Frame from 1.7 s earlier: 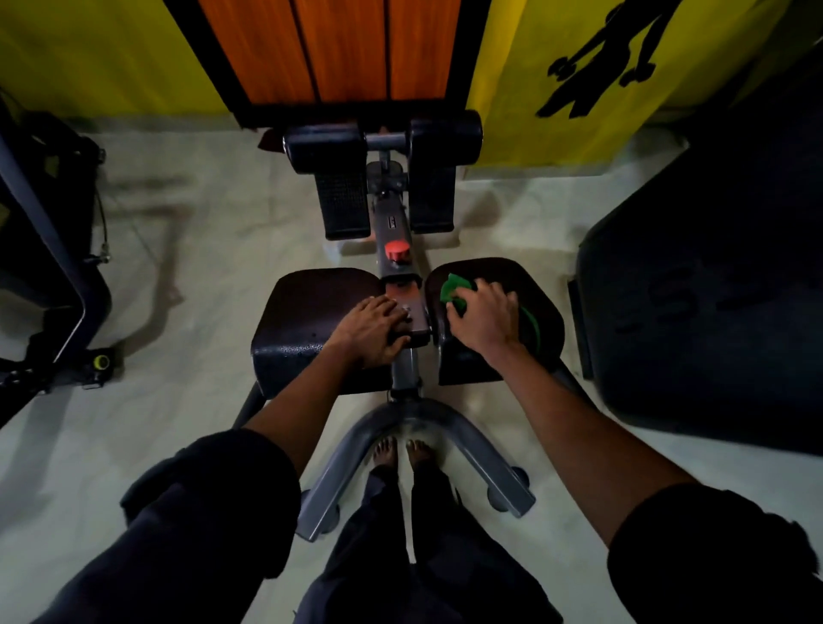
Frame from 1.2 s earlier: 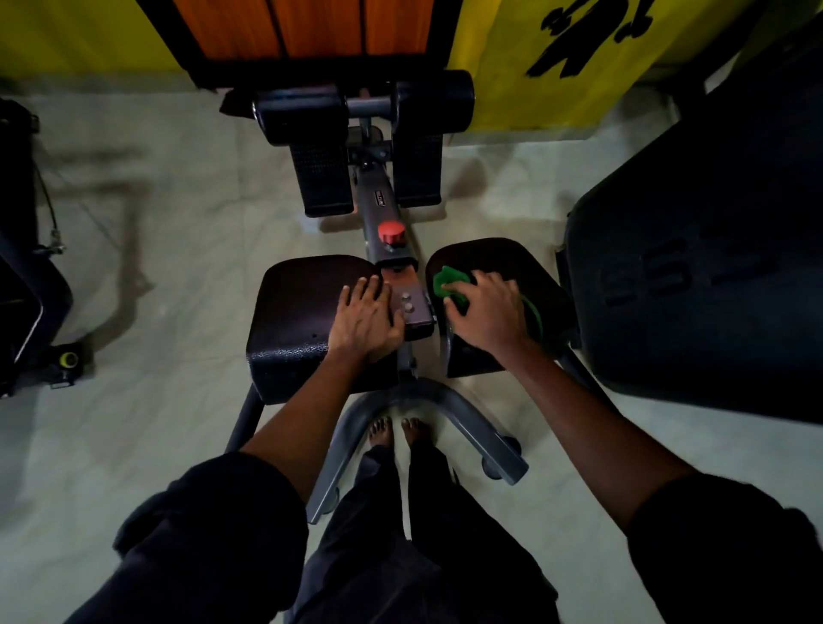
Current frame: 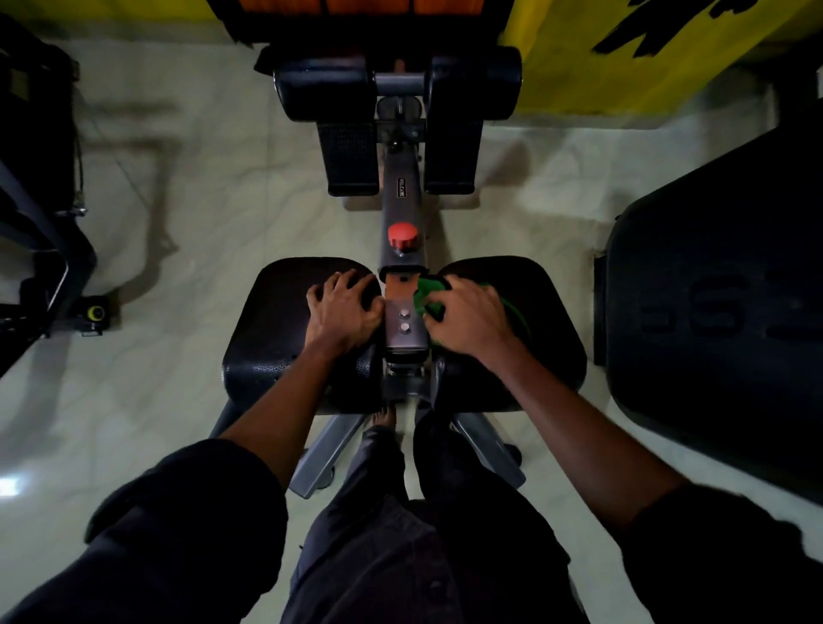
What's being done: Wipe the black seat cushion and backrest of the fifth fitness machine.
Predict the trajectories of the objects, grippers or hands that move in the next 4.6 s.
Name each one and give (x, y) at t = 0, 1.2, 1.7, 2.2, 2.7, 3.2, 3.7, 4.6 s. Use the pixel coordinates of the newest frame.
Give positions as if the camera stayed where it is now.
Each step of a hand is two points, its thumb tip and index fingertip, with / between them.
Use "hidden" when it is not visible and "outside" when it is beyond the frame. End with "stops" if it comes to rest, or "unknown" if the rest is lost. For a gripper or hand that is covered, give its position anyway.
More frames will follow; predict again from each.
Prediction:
green and black cleaning cloth: (435, 295) (512, 248) (534, 284) (511, 317) (497, 313) (451, 350) (476, 384) (497, 375)
left hand: (379, 299)/(375, 279) (442, 317)/(435, 282) (441, 317)/(437, 281) (438, 312)/(436, 285) (400, 350)/(408, 326) (372, 325)/(376, 307) (384, 329)/(378, 301) (389, 333)/(389, 305)
right hand: (428, 316)/(430, 305) (495, 249)/(512, 250) (530, 255)/(551, 260) (501, 336)/(510, 333) (483, 337)/(496, 325) (429, 371)/(431, 354) (444, 415)/(435, 410) (469, 384)/(496, 363)

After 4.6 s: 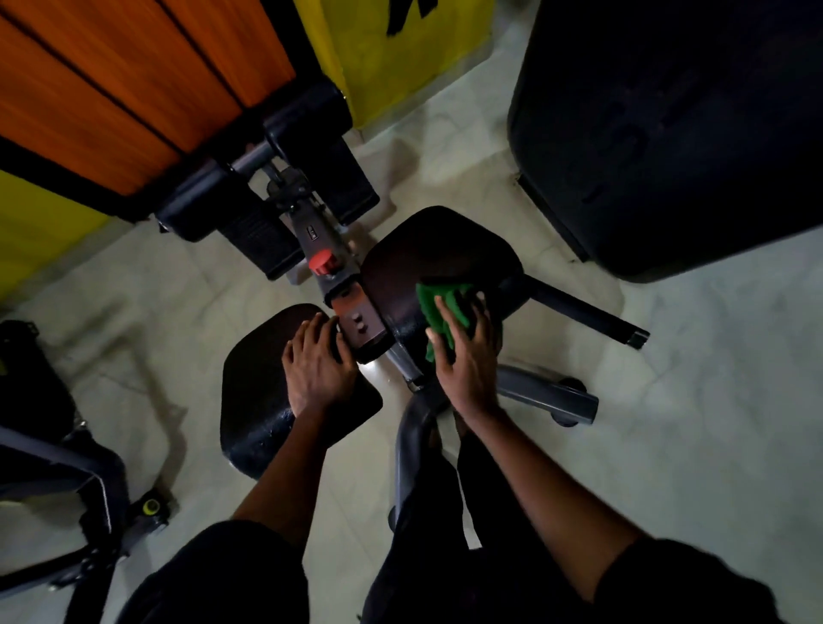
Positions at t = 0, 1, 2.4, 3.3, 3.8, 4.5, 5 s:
green and black cleaning cloth: (446, 308) (488, 324) (506, 256) (498, 239) (474, 224) (490, 238) (429, 241)
left hand: (339, 336)/(329, 316) (374, 341)/(369, 306) (435, 283)/(409, 261) (472, 258)/(429, 234) (472, 255)/(429, 233) (472, 253)/(430, 230) (350, 312)/(338, 316)
right hand: (430, 331)/(439, 299) (479, 312)/(494, 313) (489, 224)/(506, 244) (469, 217)/(476, 233) (459, 211)/(460, 224) (463, 209)/(473, 227) (420, 247)/(425, 233)

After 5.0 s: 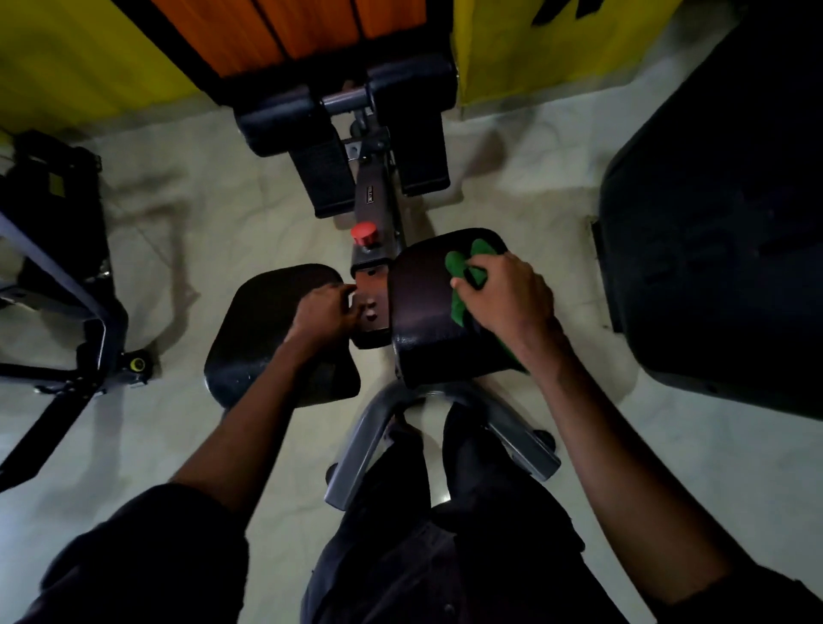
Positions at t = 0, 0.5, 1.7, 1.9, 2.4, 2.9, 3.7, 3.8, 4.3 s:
green and black cleaning cloth: (465, 275) (403, 345) (381, 265) (390, 251) (437, 239) (437, 236) (293, 294) (285, 307) (277, 317)
left hand: (366, 301)/(355, 295) (338, 324)/(330, 298) (352, 289)/(354, 290) (382, 285)/(382, 287) (417, 287)/(406, 271) (401, 282)/(388, 275) (244, 340)/(239, 324) (239, 343)/(231, 325) (216, 356)/(214, 334)
right hand: (454, 278)/(466, 265) (401, 374)/(400, 361) (379, 276)/(389, 261) (389, 260)/(409, 252) (422, 237)/(443, 230) (425, 223)/(444, 215) (281, 315)/(299, 295) (277, 333)/(294, 313) (270, 344)/(287, 325)

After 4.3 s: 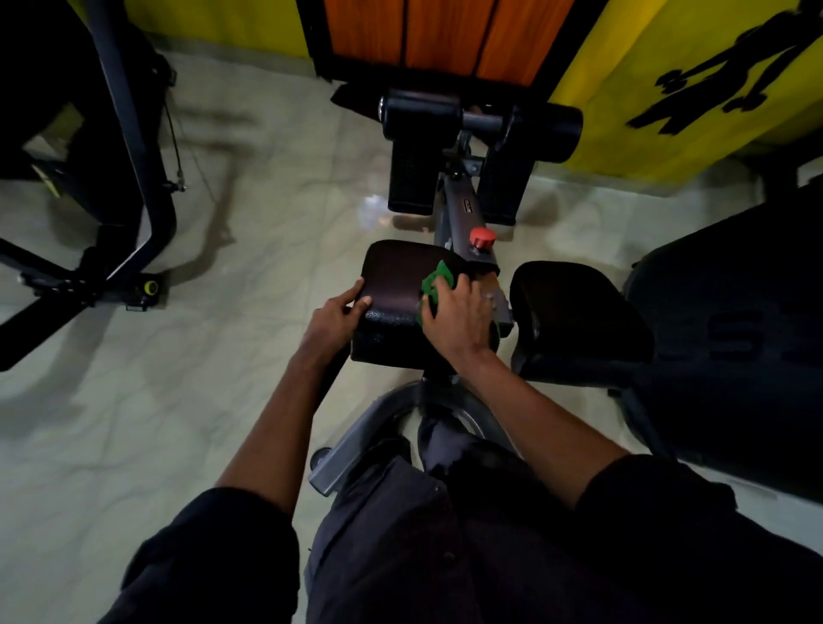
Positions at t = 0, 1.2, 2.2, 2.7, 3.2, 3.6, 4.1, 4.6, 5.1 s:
green and black cleaning cloth: (437, 282) (422, 298) (426, 325) (424, 333) (444, 350) (417, 369) (372, 357) (358, 307) (382, 298)
left hand: (368, 298)/(361, 279) (361, 297)/(364, 281) (354, 294)/(370, 281) (372, 307)/(386, 276) (372, 305)/(387, 276) (351, 278)/(386, 276) (349, 265)/(374, 267) (326, 236)/(345, 239) (308, 228)/(328, 216)
right hand: (425, 302)/(438, 292) (415, 310)/(422, 299) (415, 330)/(441, 324) (404, 331)/(438, 328) (424, 341)/(451, 348) (421, 363)/(436, 378) (386, 348)/(391, 374) (343, 314)/(362, 296) (349, 293)/(356, 290)

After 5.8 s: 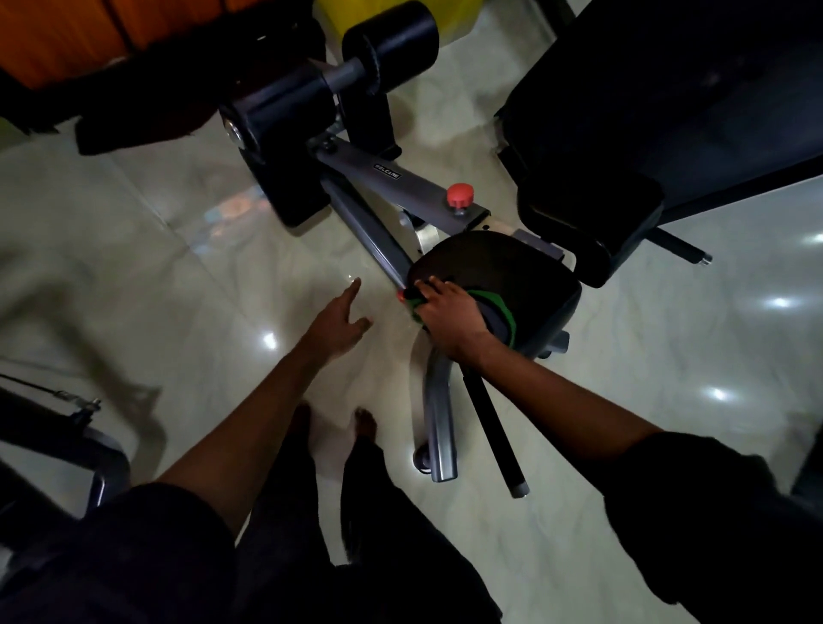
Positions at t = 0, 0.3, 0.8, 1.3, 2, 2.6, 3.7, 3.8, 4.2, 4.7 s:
green and black cleaning cloth: (473, 309) (432, 292) (418, 277) (474, 273) (453, 234) (499, 245) (522, 260) (525, 253) (464, 192) (323, 94)
left hand: (369, 319)/(356, 279) (360, 303)/(346, 279) (371, 310)/(369, 315) (422, 288)/(409, 304) (434, 285)/(426, 264) (490, 266)/(450, 233) (503, 266)/(486, 231) (493, 255)/(480, 236) (387, 211)/(372, 201) (237, 128)/(221, 116)
right hand: (428, 321)/(416, 301) (410, 300)/(407, 291) (420, 281)/(420, 274) (426, 285)/(420, 271) (434, 235)/(453, 238) (483, 223)/(491, 228) (516, 229)/(525, 237) (512, 215)/(520, 228) (438, 139)/(447, 165) (306, 57)/(321, 83)

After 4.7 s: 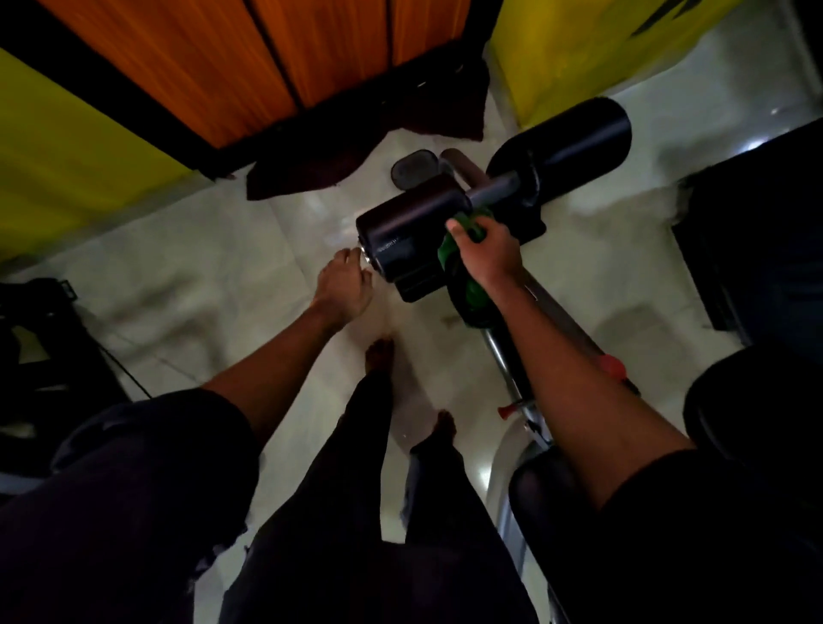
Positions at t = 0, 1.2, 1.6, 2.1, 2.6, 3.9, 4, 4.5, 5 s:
green and black cleaning cloth: (463, 257) (414, 196) (428, 191) (424, 189) (425, 189) (436, 190) (401, 204) (425, 198) (449, 192)
left hand: (366, 272)/(355, 251) (355, 225)/(361, 218) (356, 229)/(367, 225) (354, 222)/(371, 233) (352, 221)/(381, 226) (358, 219)/(372, 216) (360, 216)/(376, 218) (356, 218)/(369, 214) (358, 212)/(377, 218)
right hand: (453, 222)/(464, 240) (397, 222)/(409, 200) (419, 212)/(432, 191) (413, 211)/(422, 192) (415, 209)/(423, 191) (415, 217)/(423, 199) (393, 235)/(398, 216) (404, 229)/(413, 210) (427, 211)/(443, 193)

